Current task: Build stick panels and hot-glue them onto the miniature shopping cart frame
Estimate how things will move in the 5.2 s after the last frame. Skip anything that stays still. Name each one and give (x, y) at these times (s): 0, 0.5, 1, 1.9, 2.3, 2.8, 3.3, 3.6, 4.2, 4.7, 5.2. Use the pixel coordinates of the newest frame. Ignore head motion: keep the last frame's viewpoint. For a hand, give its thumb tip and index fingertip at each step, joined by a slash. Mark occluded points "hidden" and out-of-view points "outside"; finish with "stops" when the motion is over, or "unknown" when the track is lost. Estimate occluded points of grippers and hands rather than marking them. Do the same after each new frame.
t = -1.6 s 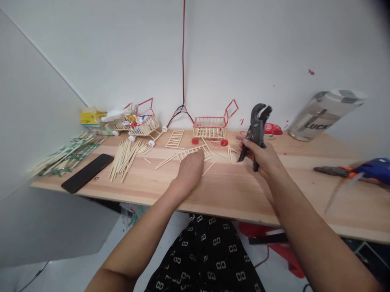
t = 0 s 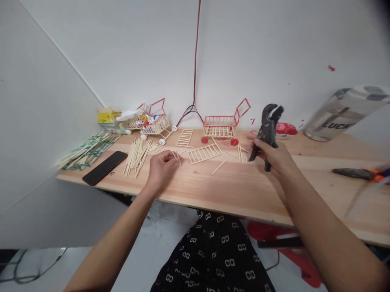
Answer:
black hand cutter: (267, 135) (256, 137) (249, 138) (248, 140) (250, 137) (236, 147) (251, 136) (250, 138) (257, 137) (254, 138) (252, 138)
pair of short wooden sticks: (175, 157) (196, 157) (237, 159) (239, 161) (239, 159) (232, 159) (236, 158) (237, 159) (241, 156) (239, 158) (238, 156)
left hand: (183, 159)/(180, 160) (202, 161)/(200, 159) (248, 162)/(242, 161) (247, 163)/(243, 164) (250, 163)/(243, 161) (234, 162)/(234, 163) (239, 160)/(240, 166) (244, 161)/(243, 164) (242, 172)/(235, 160) (241, 171)/(234, 167) (240, 168)/(232, 166)
right hand: (252, 140)/(251, 137) (242, 144)/(241, 149) (237, 150)/(241, 156) (237, 153)/(238, 154) (239, 150)/(243, 155) (235, 155)/(237, 157) (240, 150)/(243, 155) (239, 150)/(243, 158) (243, 146)/(245, 150) (241, 147)/(243, 151) (239, 149)/(241, 154)

